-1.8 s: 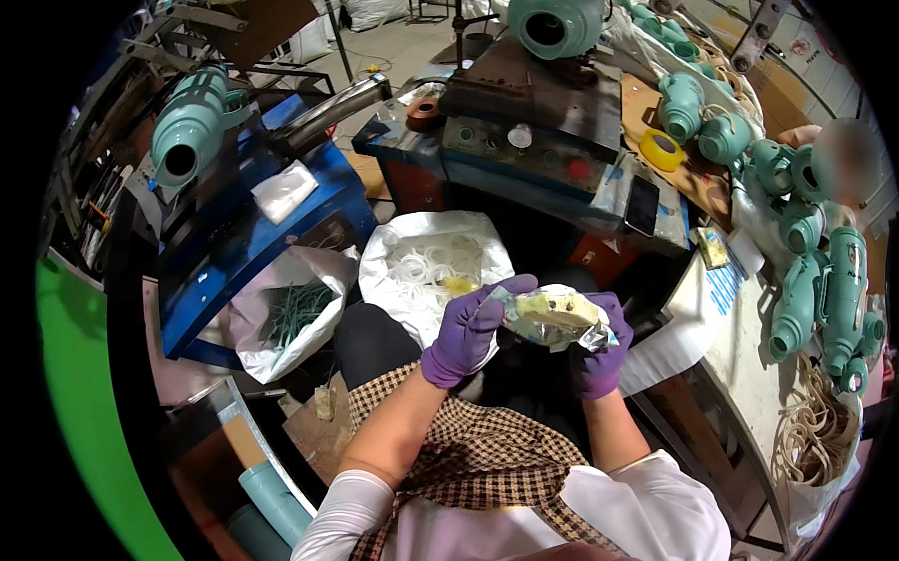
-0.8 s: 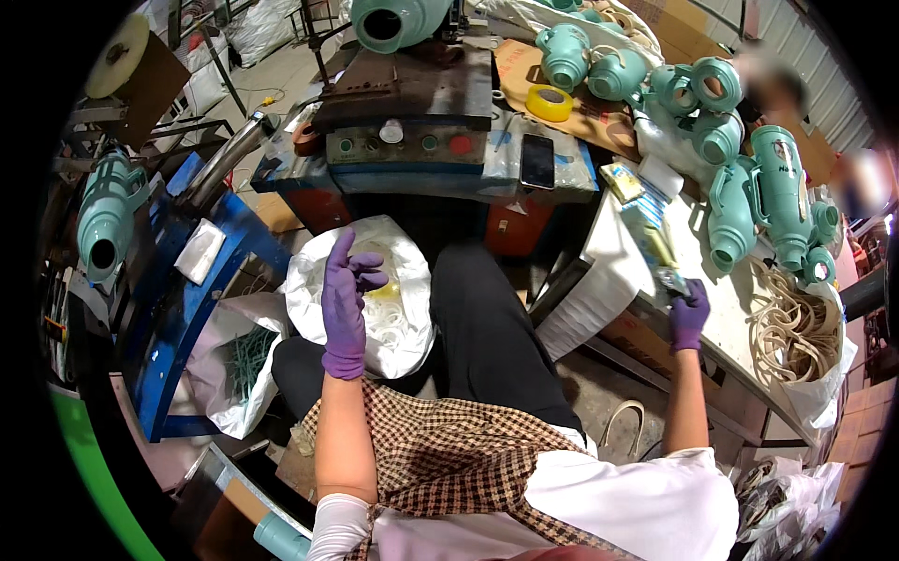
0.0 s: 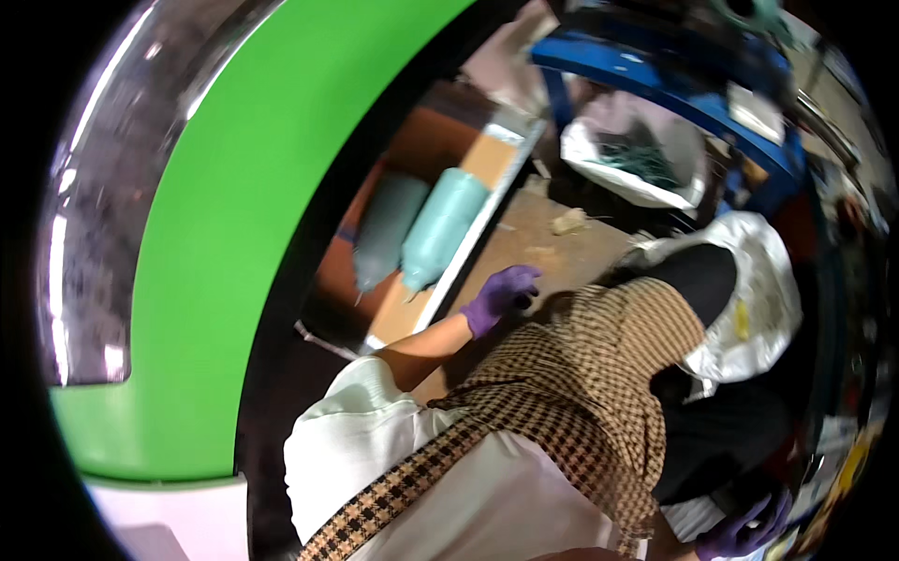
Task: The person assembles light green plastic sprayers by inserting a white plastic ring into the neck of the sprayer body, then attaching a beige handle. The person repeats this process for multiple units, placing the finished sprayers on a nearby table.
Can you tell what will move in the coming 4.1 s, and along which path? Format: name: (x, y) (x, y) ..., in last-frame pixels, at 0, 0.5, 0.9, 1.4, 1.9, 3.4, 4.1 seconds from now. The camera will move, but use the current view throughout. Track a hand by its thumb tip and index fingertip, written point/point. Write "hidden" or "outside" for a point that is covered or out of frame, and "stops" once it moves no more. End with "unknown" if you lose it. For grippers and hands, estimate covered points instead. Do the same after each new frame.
light green plastic flask body: (442, 229) (427, 227) (487, 177) (627, 259) (630, 252) (637, 224) (636, 228)
left hand: (522, 277)/(533, 279) (393, 256)/(409, 257) (467, 241)/(462, 220) (615, 313)/(649, 248) (631, 348)/(666, 301) (657, 317)/(688, 274) (669, 320)/(703, 299)
right hand: (769, 500)/(780, 498) (743, 399)/(758, 376) (663, 334)/(689, 287) (635, 301)/(653, 267) (595, 335)/(607, 323) (707, 336)/(710, 305) (690, 325)/(698, 324)

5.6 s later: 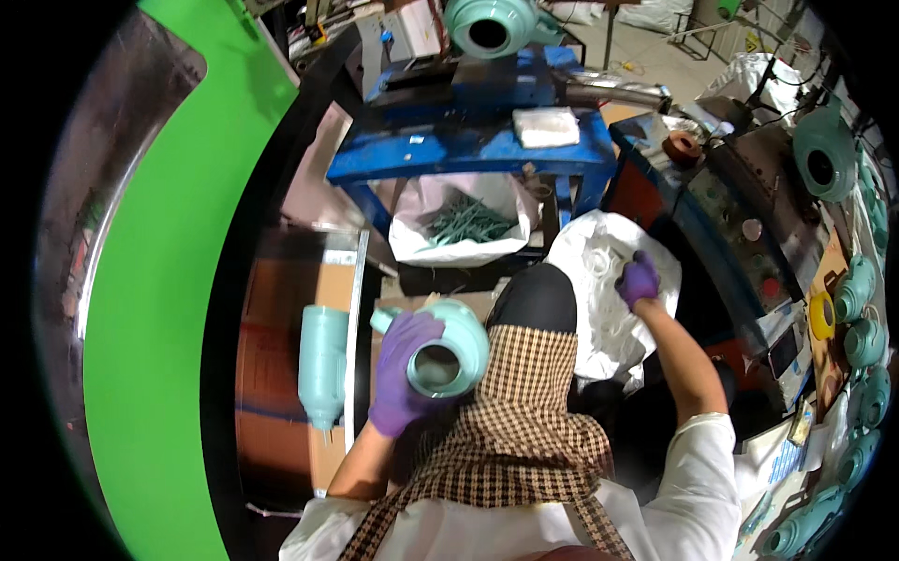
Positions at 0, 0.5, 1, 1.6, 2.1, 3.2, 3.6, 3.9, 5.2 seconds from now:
light green plastic flask body: (442, 351) (473, 334) (512, 327) (577, 330) (577, 326) (434, 321) (333, 198) (495, 25) (433, 15)
light green plastic flask body: (492, 25) (492, 25) (492, 25) (492, 25) (492, 25) (492, 25) (534, 109) (597, 427) (554, 124)
light green plastic flask body: (826, 154) (826, 154) (826, 154) (826, 154) (826, 154) (826, 154) (826, 154) (826, 154) (815, 259)
left hand: (463, 376)/(444, 330) (510, 369)/(512, 309) (532, 383)/(540, 344) (506, 440)/(531, 446) (519, 442)/(547, 445) (408, 427)/(383, 377) (311, 317)/(284, 275) (474, 94)/(479, 32) (426, 188)/(400, 143)
right hand: (620, 274)/(627, 266) (516, 384)/(510, 368) (507, 393)/(499, 376) (779, 454)/(786, 450) (774, 433)/(775, 432) (501, 144)/(505, 85) (583, 216)/(587, 207) (641, 435)/(666, 419) (760, 359)/(777, 322)

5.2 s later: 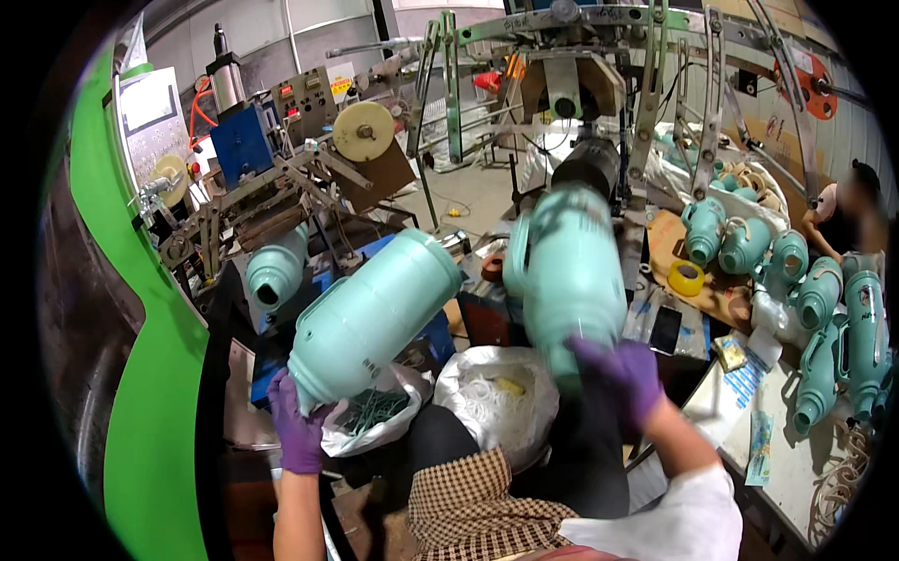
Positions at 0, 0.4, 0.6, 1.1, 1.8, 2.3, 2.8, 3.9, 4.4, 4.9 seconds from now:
light green plastic flask body: (372, 320) (565, 213) (587, 179) (622, 203) stops
light green plastic flask body: (572, 280) (541, 480) (540, 470) (537, 458) (495, 429) (493, 442) (499, 441) (521, 439) (526, 501) (560, 482)
beige curved handle: hidden hidden hidden hidden hidden hidden hidden (486, 270) (501, 342) outside
left hand: (317, 390)/(292, 366) (531, 261)/(505, 250) (580, 213)/(553, 195) (600, 455)/(639, 412) (486, 319)/(493, 317) (481, 334)/(489, 344) (480, 343)/(495, 342) (492, 359)/(503, 337) (465, 456)/(483, 432) (517, 547)/(528, 517)
right hand: (592, 367)/(569, 340) (626, 462)/(612, 443) (609, 457)/(588, 434) (605, 403)/(596, 379) unknown

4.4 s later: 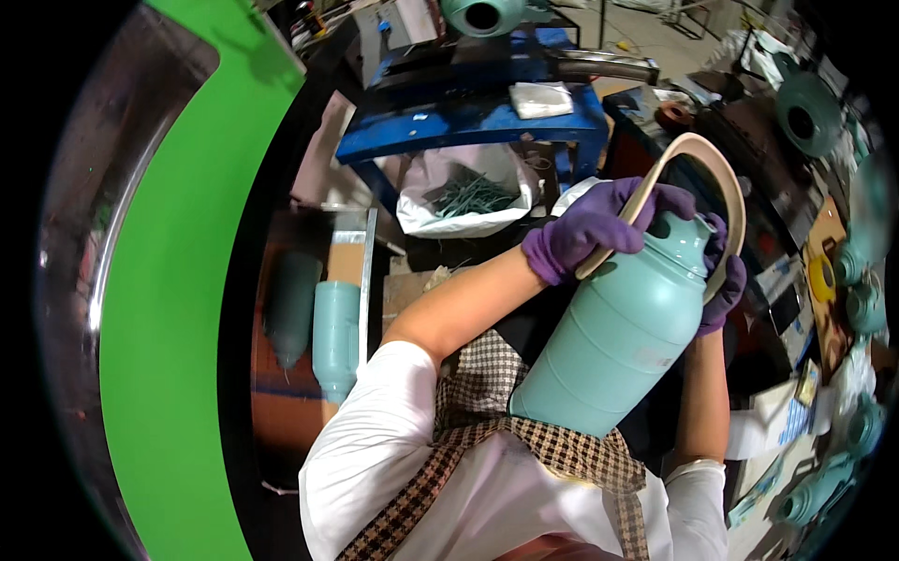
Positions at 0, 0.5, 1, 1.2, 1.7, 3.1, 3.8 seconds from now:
light green plastic flask body: (485, 14) (485, 14) (485, 14) (485, 14) outside (814, 111) (811, 108)
light green plastic flask body: (808, 112) (808, 112) (808, 112) (808, 112) (820, 113) (695, 381) (678, 300)
light green plastic flask body: (618, 334) (655, 326) hidden hidden (886, 351) stops
beige curved handle: (691, 144) (640, 437) hidden hidden hidden hidden hidden
left hand: (636, 241)/(659, 224) (629, 382)/(650, 350) (632, 326)/(634, 326) (639, 283)/(655, 267) (495, 23)/(525, 1) (805, 98)/(798, 97) (731, 209)/(738, 214)
right hand: (735, 260)/(705, 223) (757, 293)/(750, 275) unknown

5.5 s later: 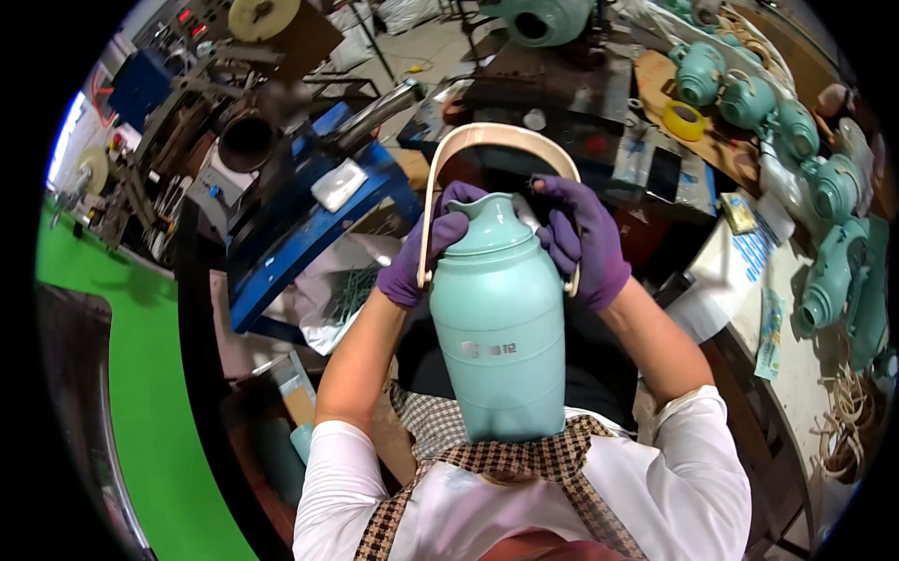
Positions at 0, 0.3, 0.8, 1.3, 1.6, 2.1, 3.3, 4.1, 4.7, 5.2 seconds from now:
light blue ice cream packet: (768, 334) (768, 334) (768, 334) (768, 334) (768, 334) (768, 334) (642, 299) (575, 504) (584, 522) (606, 515)
light green plastic flask body: (499, 325) (481, 324) (505, 317) (580, 322) (671, 314) (879, 222) hidden hidden hidden hidden
beige curved handle: (499, 136) (436, 344) (483, 131) (639, 283) (678, 306) hidden hidden hidden hidden hidden
left hand: (467, 212)/(489, 201) (451, 222)/(476, 198) (451, 201)/(465, 230) (581, 310)/(579, 287) (503, 275)/(521, 290) (506, 295)/(512, 307) (616, 267)/(633, 256) (513, 455)/(528, 454) (528, 467)/(549, 459) (565, 440)/(603, 420)
right hand: (562, 192)/(541, 188) (509, 323)/(503, 295) (578, 200)/(544, 177) (616, 218)/(607, 213) (787, 327)/(769, 297) (855, 246)/(854, 236) (623, 318)/(645, 288) (592, 416)/(581, 399) (593, 418)/(590, 401) (621, 415)/(604, 376)

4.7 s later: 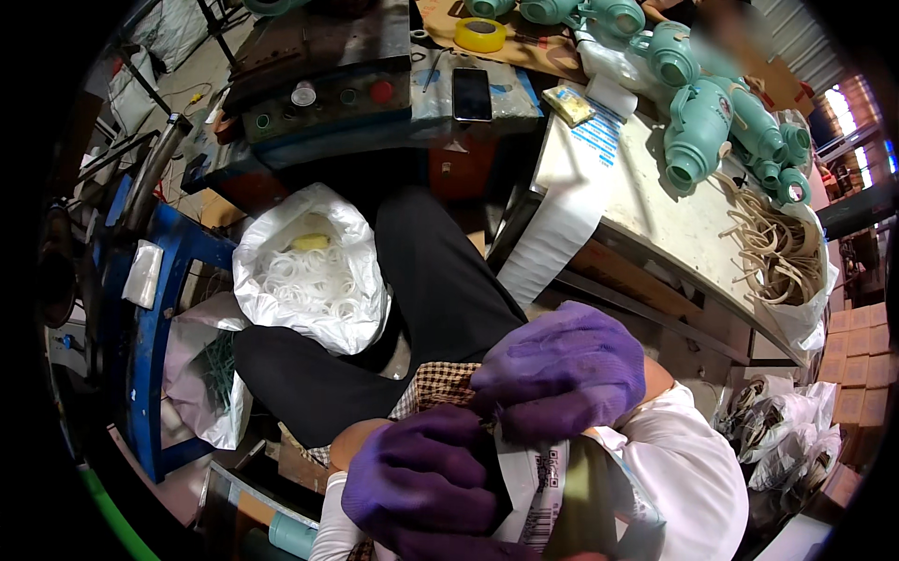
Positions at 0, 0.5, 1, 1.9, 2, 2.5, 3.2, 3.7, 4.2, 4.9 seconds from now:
light blue ice cream packet: (576, 498) (593, 478) (536, 271) hidden hidden hidden hidden hidden hidden hidden
light green plastic flask body: (292, 534) (292, 534) (292, 534) (292, 534) (317, 552) (305, 548) outside (248, 519) (194, 468) (213, 527)
left hand: (492, 540)/(511, 542) (512, 496)/(549, 474) (518, 297)/(520, 239) (339, 532)/(343, 528) (368, 556)/(369, 550) outside/(339, 559) (280, 532)/(253, 542) (324, 455)/(272, 444) (253, 425)/(207, 417) (307, 475)/(258, 479)
right hand: (522, 428)/(510, 417) (552, 405)/(508, 376) (543, 321)/(542, 294) (605, 181)/(603, 140) (549, 247)/(504, 184) outside (352, 410)/(313, 415) (340, 453)/(309, 461) (332, 409)/(304, 411) (329, 236)/(334, 228)

